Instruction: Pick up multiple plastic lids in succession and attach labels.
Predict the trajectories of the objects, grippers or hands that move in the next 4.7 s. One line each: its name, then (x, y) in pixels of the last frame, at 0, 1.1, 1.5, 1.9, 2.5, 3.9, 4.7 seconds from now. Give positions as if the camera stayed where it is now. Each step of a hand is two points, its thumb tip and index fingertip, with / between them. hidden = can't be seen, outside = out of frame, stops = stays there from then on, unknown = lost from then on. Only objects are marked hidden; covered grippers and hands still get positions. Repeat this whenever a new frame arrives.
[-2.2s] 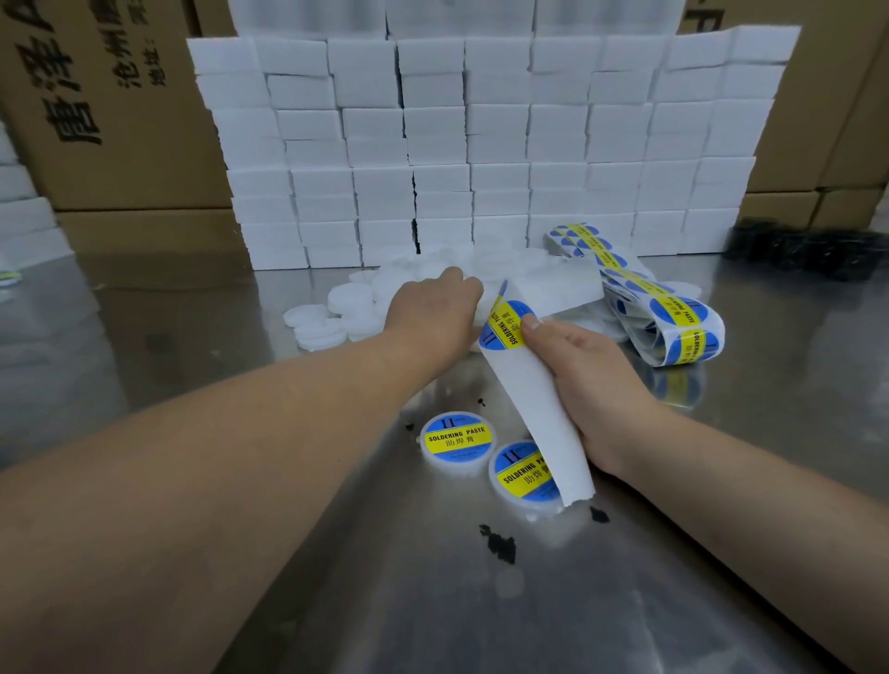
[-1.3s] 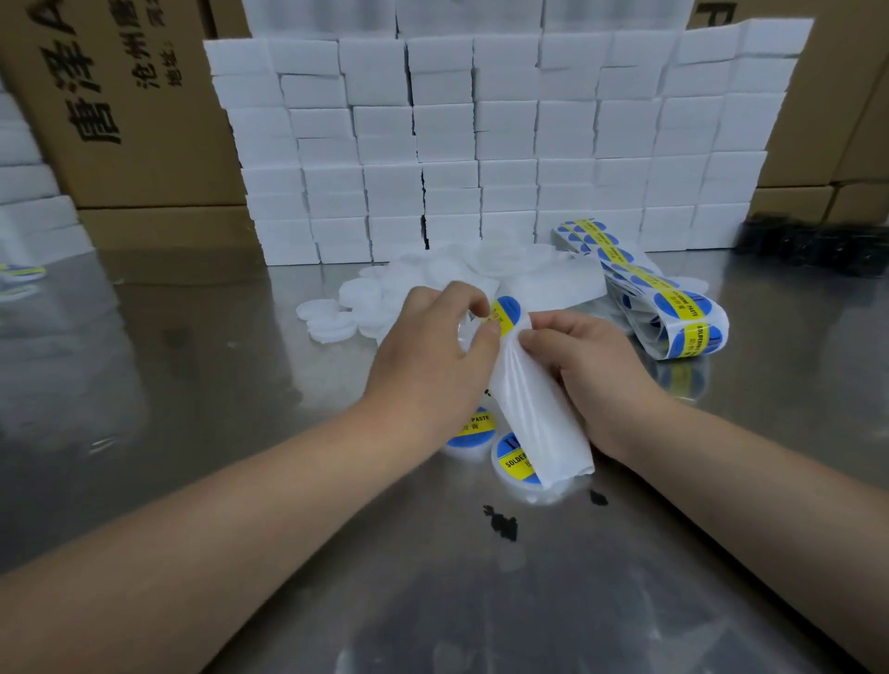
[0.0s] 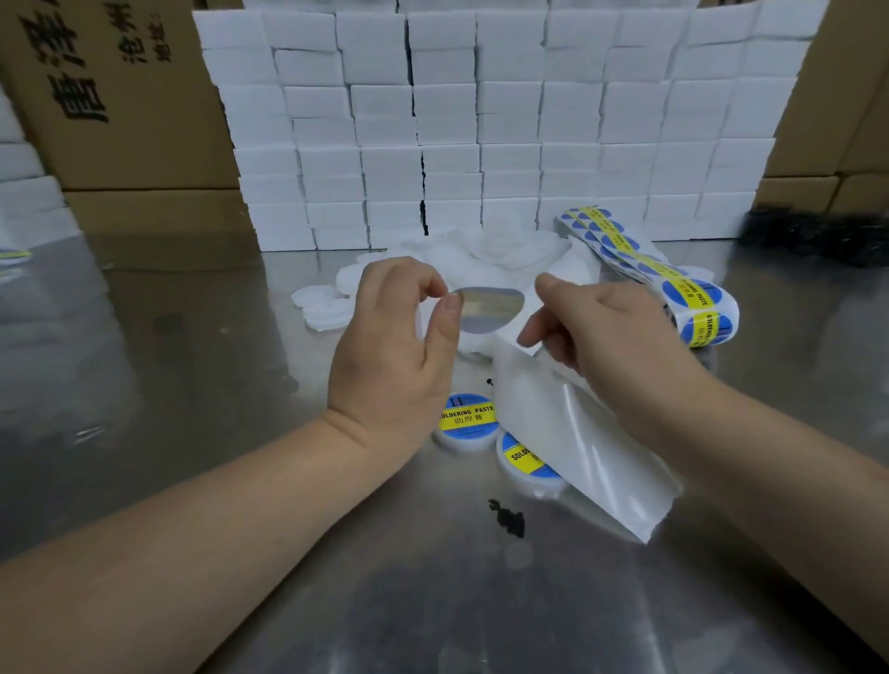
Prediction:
round white plastic lid: (426, 317) (411, 323) (437, 312) (448, 316) (471, 321) (484, 340) (460, 386)
round soldering paste sticker: (488, 308) (497, 293) (488, 306) (482, 316) (477, 322) (485, 337) (462, 383)
left hand: (445, 287)/(441, 289) (401, 287)/(441, 294) (450, 308)/(460, 286) (439, 280)/(464, 266) (481, 298)/(480, 258) (480, 293)/(494, 259) (438, 295)/(475, 333)
right hand: (533, 270)/(515, 332) (515, 285)/(505, 307) (509, 294)/(496, 323) (500, 302)/(487, 327) (495, 307)/(499, 348) (519, 288)/(522, 326) (499, 356)/(540, 383)

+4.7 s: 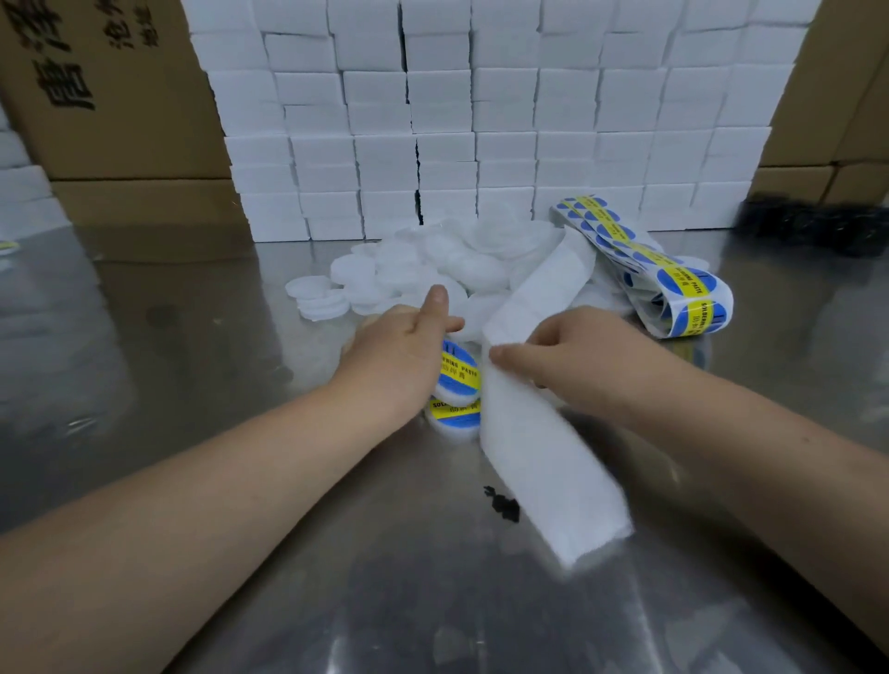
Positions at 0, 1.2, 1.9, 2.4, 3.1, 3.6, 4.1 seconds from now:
folded strip of blue and yellow labels: (633, 254) (635, 255) (638, 254) (638, 255) (646, 262) (651, 264) (653, 265)
round white plastic lid: hidden hidden hidden hidden (439, 313) (457, 335) (450, 332)
round soldering paste sticker: hidden hidden (523, 269) (537, 268) (492, 309) (493, 314) (500, 302)
left hand: (433, 283)/(470, 322) (456, 320)/(477, 340) (467, 332)/(474, 340) (460, 331)/(461, 349) (444, 282)/(461, 275) (503, 321)/(479, 304) (492, 310)/(473, 309)
right hand: (495, 344)/(536, 371) (527, 306)/(526, 321) (537, 350)/(494, 328) (550, 321)/(522, 318) (507, 318)/(484, 325) (517, 318)/(486, 324) (524, 327)/(496, 338)

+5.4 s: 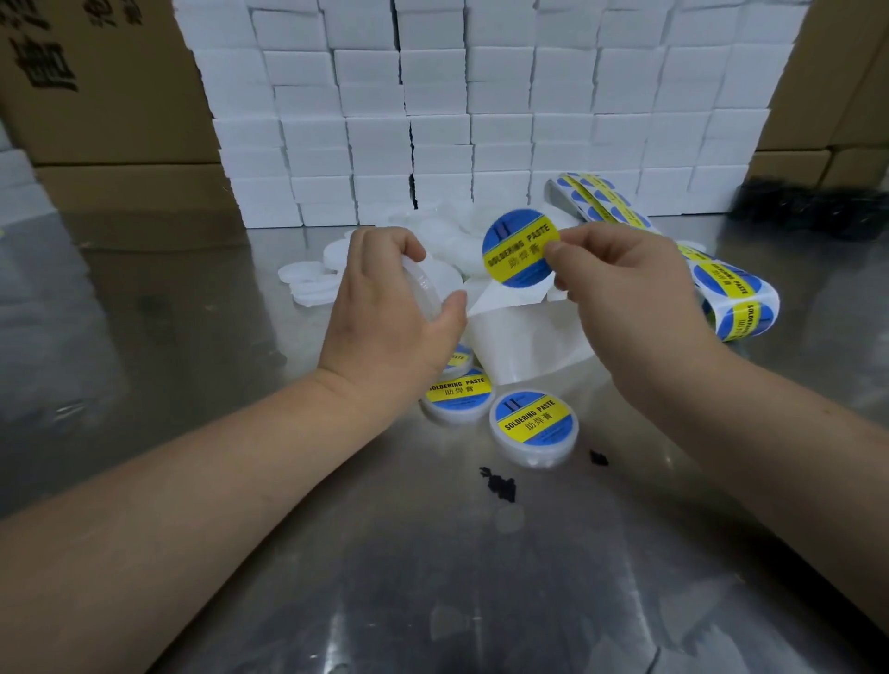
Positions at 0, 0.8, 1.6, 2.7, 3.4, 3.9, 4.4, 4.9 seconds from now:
round white plastic lid: (424, 286) (439, 286) (461, 295) (468, 305) (480, 302) (480, 312) (483, 327) (458, 388)
round soldering paste sticker: (521, 249) (463, 301) (472, 298) (472, 305) (483, 304) (481, 310) (483, 324) (458, 384)
left hand: (459, 290)/(420, 251) (419, 239)/(442, 235) (480, 270)/(486, 223) (481, 277)/(491, 230) (494, 285)/(520, 233) (454, 240)/(490, 241) (476, 251)/(502, 284) (469, 301)/(477, 318)
right hand: (540, 240)/(525, 265) (481, 286)/(470, 309) (489, 276)/(486, 305) (489, 278)/(489, 319) (493, 277)/(495, 317) (547, 207)/(507, 278) (478, 268)/(505, 320) (493, 333)/(502, 294)

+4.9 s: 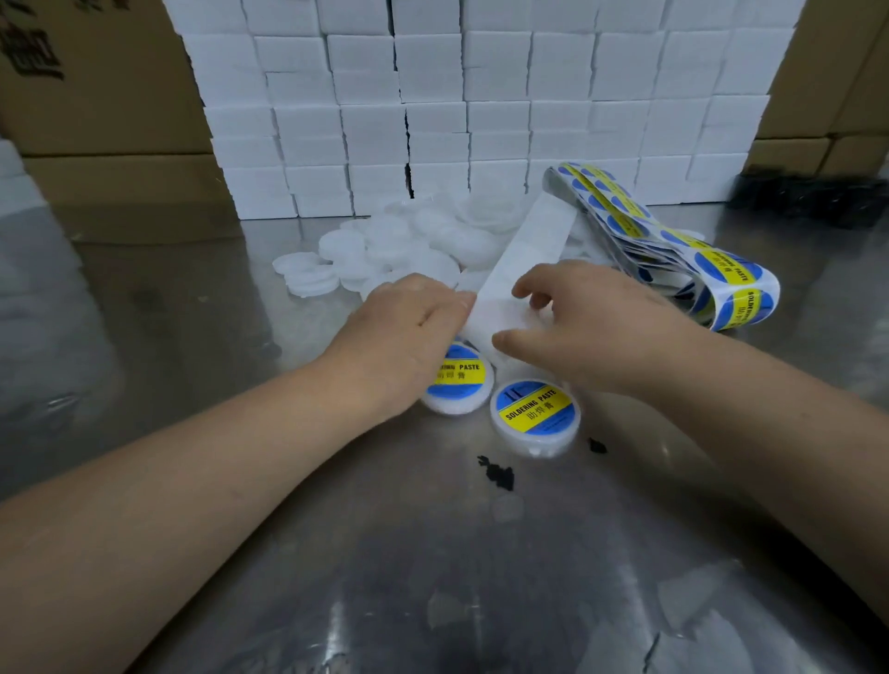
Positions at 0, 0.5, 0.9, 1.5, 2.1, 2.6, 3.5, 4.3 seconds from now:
folded strip of blue and yellow labels: (650, 236) (655, 232) (665, 226) (657, 229) (656, 231) (655, 232) (639, 221) (639, 223)
round white plastic lid: (456, 377) (446, 392) stops
round white plastic lid: hidden hidden (399, 308) (414, 294) (435, 302) (452, 311) (385, 274) (428, 297)
round soldering paste sticker: (456, 372) (445, 388) stops
round soldering paste sticker: hidden (478, 302) (503, 200) (483, 231) (460, 265) (487, 270) (447, 251) (502, 250)
left hand: (466, 289)/(475, 307) (387, 309)/(403, 297) (379, 317)/(397, 322) (441, 261)/(417, 298) (484, 273)/(480, 257) (496, 289)/(482, 270) (413, 239)/(416, 268) (481, 264)/(431, 301)
right hand: (490, 322)/(500, 282) (537, 293)/(520, 260) (541, 246)/(586, 274) (498, 280)/(508, 294) (475, 293)/(453, 277) (518, 290)/(495, 290) (584, 259)/(565, 271) (531, 242)/(534, 272)

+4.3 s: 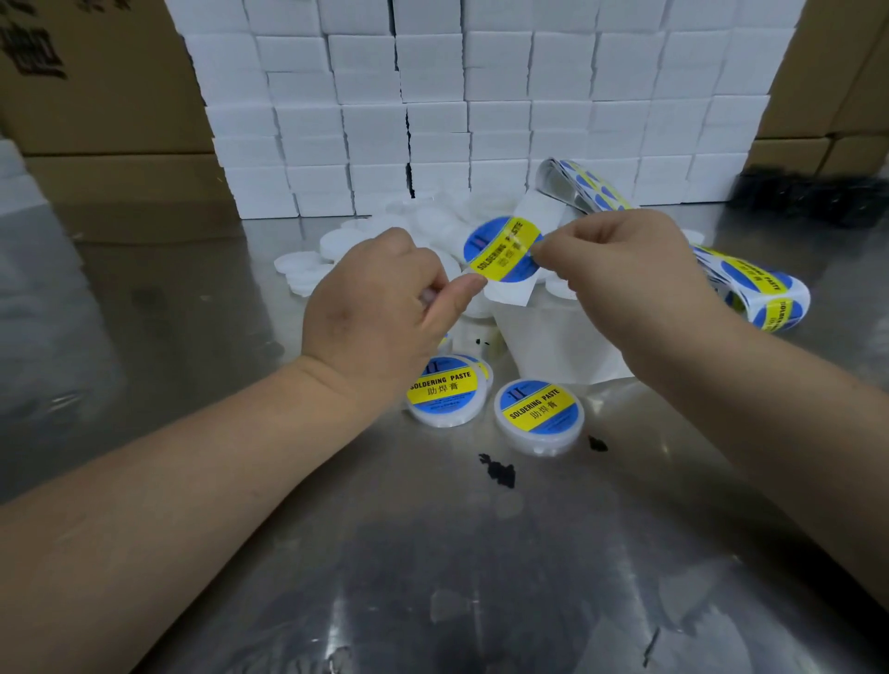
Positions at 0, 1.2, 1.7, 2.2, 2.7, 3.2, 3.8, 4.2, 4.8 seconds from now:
folded strip of blue and yellow labels: (608, 199) (608, 199) (608, 199) (608, 199) (608, 199) (608, 199) (608, 199) (608, 199) (654, 237)
round white plastic lid: (429, 296) (454, 253) (464, 259) (472, 265) (473, 266) (480, 265) (484, 280) (470, 343) (492, 343)
round soldering paste sticker: (503, 249) (479, 255) (476, 262) (479, 265) (480, 266) (486, 267) (485, 281) (470, 338) (492, 339)
left hand: (482, 263)/(432, 299) (428, 251)/(453, 191) (466, 258)/(460, 187) (468, 262)/(470, 194) (471, 262)/(473, 199) (475, 260)/(486, 186) (477, 245)/(496, 228) (449, 270)/(464, 296) (375, 302)/(381, 262)
right hand: (532, 242)/(535, 272) (496, 243)/(495, 256) (495, 245)/(497, 263) (498, 247)/(499, 277) (497, 250)/(499, 280) (498, 253)/(519, 290) (483, 246)/(536, 286) (505, 265)/(527, 259) (546, 287)/(540, 296)

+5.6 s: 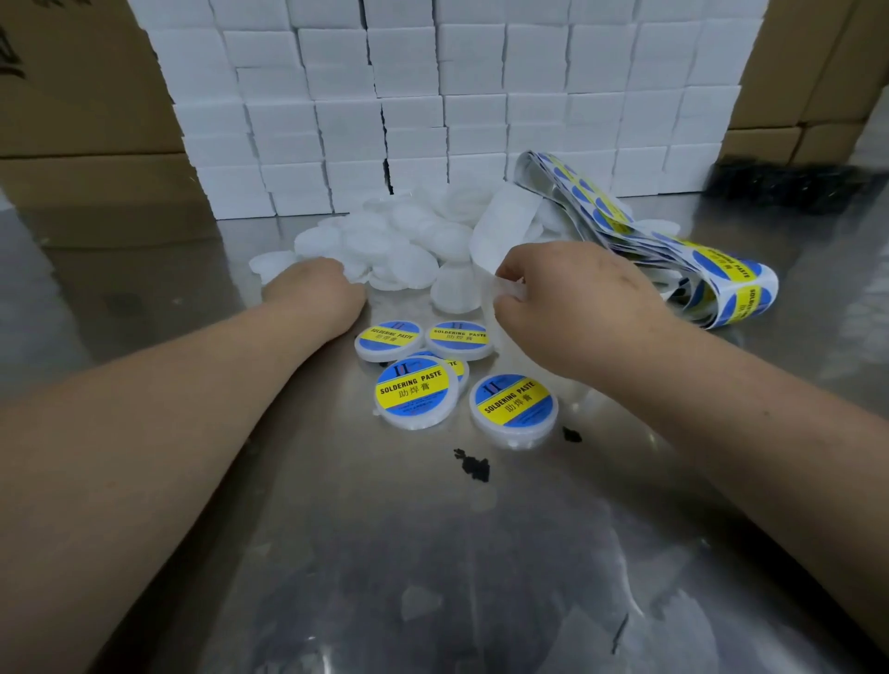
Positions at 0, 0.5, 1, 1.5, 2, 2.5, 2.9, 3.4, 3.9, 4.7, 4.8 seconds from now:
folded strip of blue and yellow labels: (622, 228) (626, 214) (616, 215) (613, 221) (601, 206) (577, 198) (558, 175) stops
round white plastic lid: hidden (343, 232) (456, 276) (469, 301) (469, 305) (401, 270) (404, 272) (408, 267) (426, 254) (442, 265) (442, 266)
round soldering paste sticker: hidden hidden hidden (502, 311) (492, 301) (455, 244) (483, 245) (502, 225) (454, 245) (448, 268) (447, 267)
left hand: (347, 280)/(334, 274) (355, 222)/(360, 231) (481, 259)/(478, 238) (495, 292)/(485, 267) (521, 303)/(494, 274) (435, 231)/(420, 273) (458, 240)/(407, 267) (424, 263)/(399, 232) (406, 210)/(443, 191) (461, 231)/(473, 206) (461, 232)/(473, 206)
right hand: (509, 272)/(497, 266) (506, 268)/(491, 275) (505, 295)/(476, 267) (515, 304)/(541, 320) (494, 295)/(476, 308) (606, 239)/(569, 248) (519, 184)/(512, 263) (521, 209)/(523, 237) (472, 225)/(477, 252) (460, 243)/(467, 265) (461, 241)/(469, 263)

